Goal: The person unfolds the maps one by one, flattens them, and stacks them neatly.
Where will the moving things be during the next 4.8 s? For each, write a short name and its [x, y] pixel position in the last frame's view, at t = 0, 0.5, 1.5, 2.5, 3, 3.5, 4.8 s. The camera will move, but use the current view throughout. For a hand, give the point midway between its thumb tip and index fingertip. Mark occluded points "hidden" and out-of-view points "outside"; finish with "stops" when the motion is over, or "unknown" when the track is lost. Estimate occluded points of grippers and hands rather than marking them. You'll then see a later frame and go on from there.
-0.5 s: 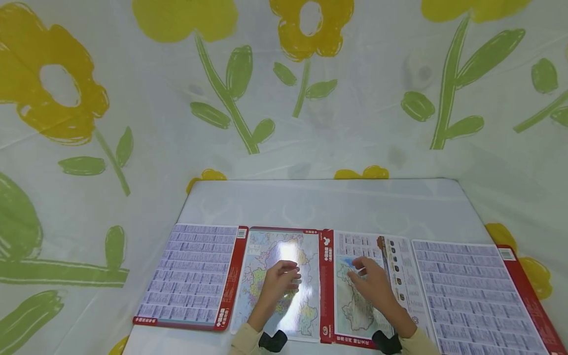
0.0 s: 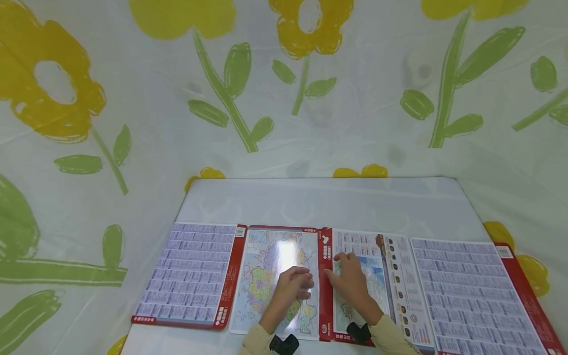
red-edged folding map with terrain cover: [375, 286] [375, 286] [376, 287] [374, 284] [363, 280] [342, 261] [343, 227]
left hand: [307, 275] [315, 289] [329, 286] [337, 283] [326, 275] [302, 259] [265, 234]
right hand: [328, 268] [324, 264] [328, 263] [334, 256] [337, 244] [352, 230] [408, 204]

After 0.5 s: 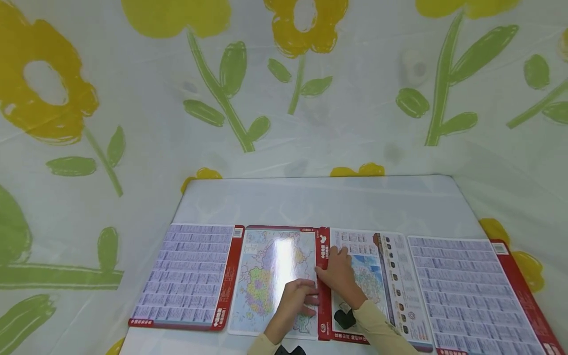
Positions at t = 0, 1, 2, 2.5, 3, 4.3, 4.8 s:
red-edged folding map with terrain cover: [373, 285] [374, 285] [372, 283] [361, 278] [340, 260] [340, 227] [330, 209]
left hand: [313, 289] [328, 285] [336, 282] [324, 275] [300, 258] [263, 234] [249, 216]
right hand: [322, 263] [326, 262] [332, 255] [335, 243] [349, 230] [405, 202] [426, 210]

